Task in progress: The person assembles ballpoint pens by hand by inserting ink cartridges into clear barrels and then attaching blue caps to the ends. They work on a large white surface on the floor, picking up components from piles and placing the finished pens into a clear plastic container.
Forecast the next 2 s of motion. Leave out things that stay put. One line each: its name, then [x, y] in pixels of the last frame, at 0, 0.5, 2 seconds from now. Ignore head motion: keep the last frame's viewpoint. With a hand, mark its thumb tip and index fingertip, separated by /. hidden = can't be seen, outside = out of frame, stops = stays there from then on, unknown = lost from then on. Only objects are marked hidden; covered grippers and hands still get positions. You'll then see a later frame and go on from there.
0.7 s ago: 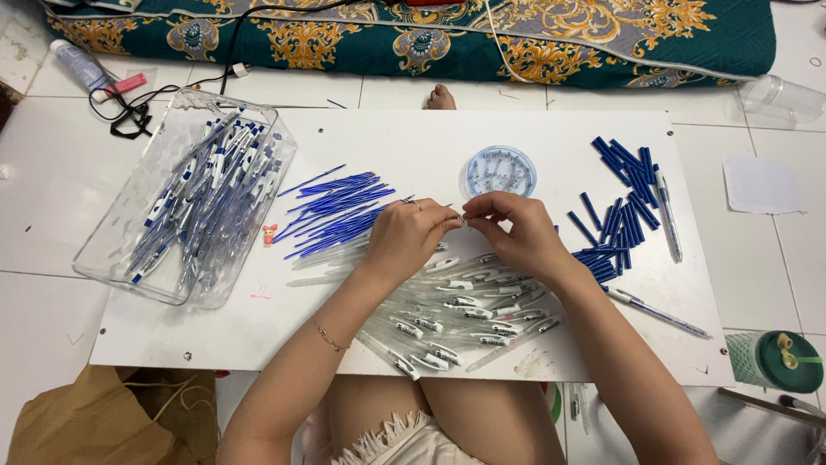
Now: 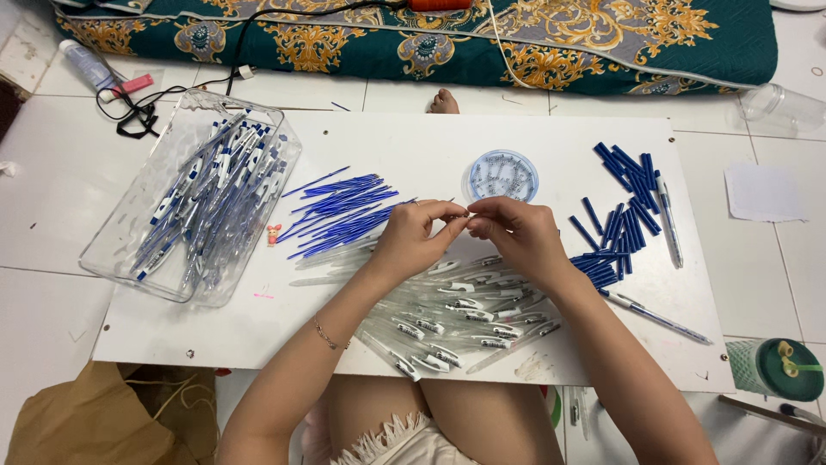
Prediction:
blue ink cartridge: [395, 208] [422, 208] [422, 213]
left hand: [461, 224]/[467, 222] [455, 223]/[460, 222] [444, 228]/[448, 224]

